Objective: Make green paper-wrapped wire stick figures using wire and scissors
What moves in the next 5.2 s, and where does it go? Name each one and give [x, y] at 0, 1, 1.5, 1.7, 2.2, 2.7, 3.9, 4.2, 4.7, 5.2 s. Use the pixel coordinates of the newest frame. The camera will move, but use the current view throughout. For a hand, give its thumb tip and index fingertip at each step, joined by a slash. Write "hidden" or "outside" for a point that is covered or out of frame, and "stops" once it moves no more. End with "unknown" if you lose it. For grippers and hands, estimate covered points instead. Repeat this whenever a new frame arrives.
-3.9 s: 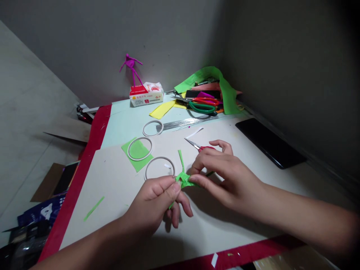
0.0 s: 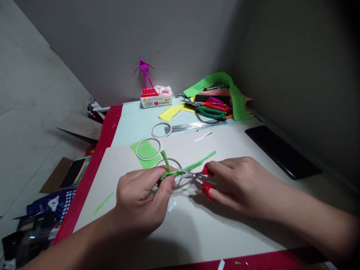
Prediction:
left hand: [171, 175]/[173, 189] [172, 183]/[178, 192] [171, 180]/[179, 196] [170, 181]/[177, 196] [172, 181]/[181, 194] [174, 181]/[183, 196] [170, 171]/[181, 183] stops
right hand: [208, 186]/[214, 184] [209, 184]/[218, 190] [211, 194]/[219, 194] [211, 191]/[219, 192] [211, 186]/[217, 188] [208, 186]/[215, 190] [210, 183]/[218, 185] [210, 181]/[217, 186] [209, 181]/[215, 183] [208, 175]/[215, 183]

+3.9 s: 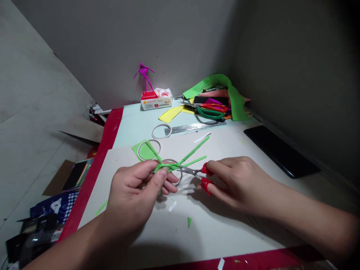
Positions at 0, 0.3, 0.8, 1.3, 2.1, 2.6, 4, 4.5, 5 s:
green paper-wrapped wire stick figure: [170, 167] [171, 166] [171, 167] [171, 167] [172, 169] [173, 170] [173, 172] [174, 169] [182, 170]
small red-handled scissors: [199, 174] [199, 173] [197, 173] [197, 170] [199, 174] [200, 172] [200, 176] [214, 170] [221, 156]
left hand: [168, 170]/[178, 181] [165, 170]/[176, 180] [167, 171]/[176, 179] [168, 170]/[176, 179] [169, 172]/[176, 182] [170, 173]/[178, 182] [168, 175]/[174, 187] [168, 173]/[176, 185] [179, 173]/[181, 176]
right hand: [208, 182]/[215, 184] [207, 180]/[215, 185] [206, 180]/[212, 182] [205, 174]/[212, 181] [207, 181]/[215, 183] [208, 177]/[216, 182] [211, 183]/[218, 186] [215, 175]/[222, 183] [214, 163]/[206, 155]

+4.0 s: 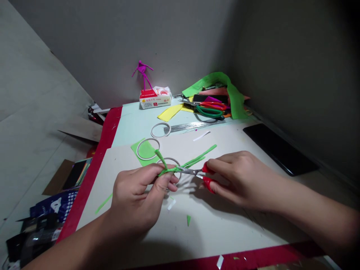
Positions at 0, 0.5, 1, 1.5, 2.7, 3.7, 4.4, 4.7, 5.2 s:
green paper-wrapped wire stick figure: [173, 170] [173, 168] [181, 169] [174, 162] [184, 167] [177, 161] [180, 164] [185, 169] [186, 175]
small red-handled scissors: [200, 174] [213, 169] [221, 155] [211, 158] [203, 162] [214, 149] [217, 153] [211, 170] [205, 160]
left hand: [167, 173]/[174, 185] [167, 172]/[175, 184] [178, 172]/[180, 175] [189, 167]/[196, 169] [184, 177]/[178, 188] [174, 167]/[177, 179] [176, 168]/[176, 182] [181, 174]/[177, 190] [179, 177]/[175, 192]
right hand: [211, 181]/[218, 184] [215, 174]/[222, 181] [213, 161]/[206, 153] [193, 171]/[197, 165] [201, 169]/[198, 163] [213, 157]/[214, 155] [205, 164]/[206, 158] [212, 173]/[206, 171] [215, 161]/[211, 157]

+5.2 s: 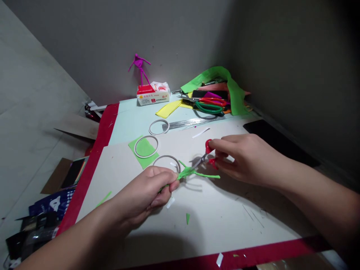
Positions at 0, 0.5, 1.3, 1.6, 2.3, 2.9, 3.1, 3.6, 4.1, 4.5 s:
small red-handled scissors: [205, 157] [204, 162] [202, 164] [201, 167] [203, 169] [204, 172] stops
left hand: [177, 176]/[173, 191] [177, 176]/[168, 192] [176, 178]/[169, 192] [178, 178]/[170, 195] [180, 181]/[170, 198] [184, 182]/[182, 198] [189, 183]/[190, 195] [187, 184]/[190, 195] stops
right hand: [215, 158]/[211, 154] [216, 160]/[218, 160] [214, 162]/[217, 163] [212, 163]/[215, 165] [214, 165]/[218, 169] [218, 167]/[220, 171] [217, 167]/[219, 172] stops

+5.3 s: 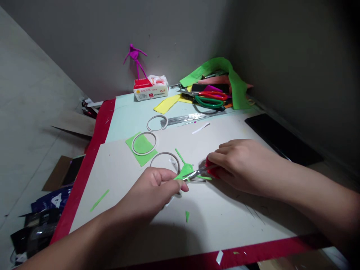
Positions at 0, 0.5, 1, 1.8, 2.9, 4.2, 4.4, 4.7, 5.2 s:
green paper-wrapped wire stick figure: [184, 172] [183, 172] [183, 172] [184, 171] [184, 171] [181, 167] [182, 165] [184, 164] [191, 170]
small red-handled scissors: [204, 170] [202, 169] [203, 169] [203, 169] [201, 165] [208, 151] [221, 141] [227, 134] [212, 151]
left hand: [184, 183]/[187, 193] [183, 182]/[186, 192] [184, 181]/[186, 192] [185, 182]/[187, 194] [181, 181]/[188, 190] [183, 184]/[175, 195] [182, 183]/[178, 194] [181, 182]/[186, 196] [187, 174]/[194, 195]
right hand: [214, 166]/[219, 170] [213, 165]/[219, 169] [213, 165]/[220, 170] [213, 166]/[220, 170] [208, 161]/[216, 164] [221, 143]/[219, 141] [207, 158]/[206, 152] [205, 152]/[207, 140] [201, 165]/[201, 154]

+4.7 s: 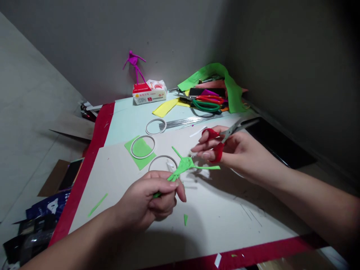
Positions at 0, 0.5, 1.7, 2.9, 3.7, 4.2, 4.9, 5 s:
green paper-wrapped wire stick figure: [182, 167] [188, 173] [191, 183] [192, 177] [189, 176] [183, 168] [172, 164] [168, 161]
small red-handled scissors: [222, 139] [207, 155] [204, 157] [216, 147] [215, 151] [219, 134] [214, 152] [203, 161]
left hand: [178, 185]/[183, 199] [185, 177]/[191, 198] [193, 189]/[201, 195] [183, 191]/[191, 199] [177, 199]/[190, 198] [186, 178]/[185, 182] [175, 171]/[182, 183] [171, 170]/[178, 182]
right hand: [201, 156]/[203, 144] [197, 169]/[197, 158] [199, 174]/[197, 160] [200, 168]/[205, 154] [199, 166]/[203, 156] [202, 146]/[206, 142] [209, 166]/[222, 169] [210, 176]/[225, 180]

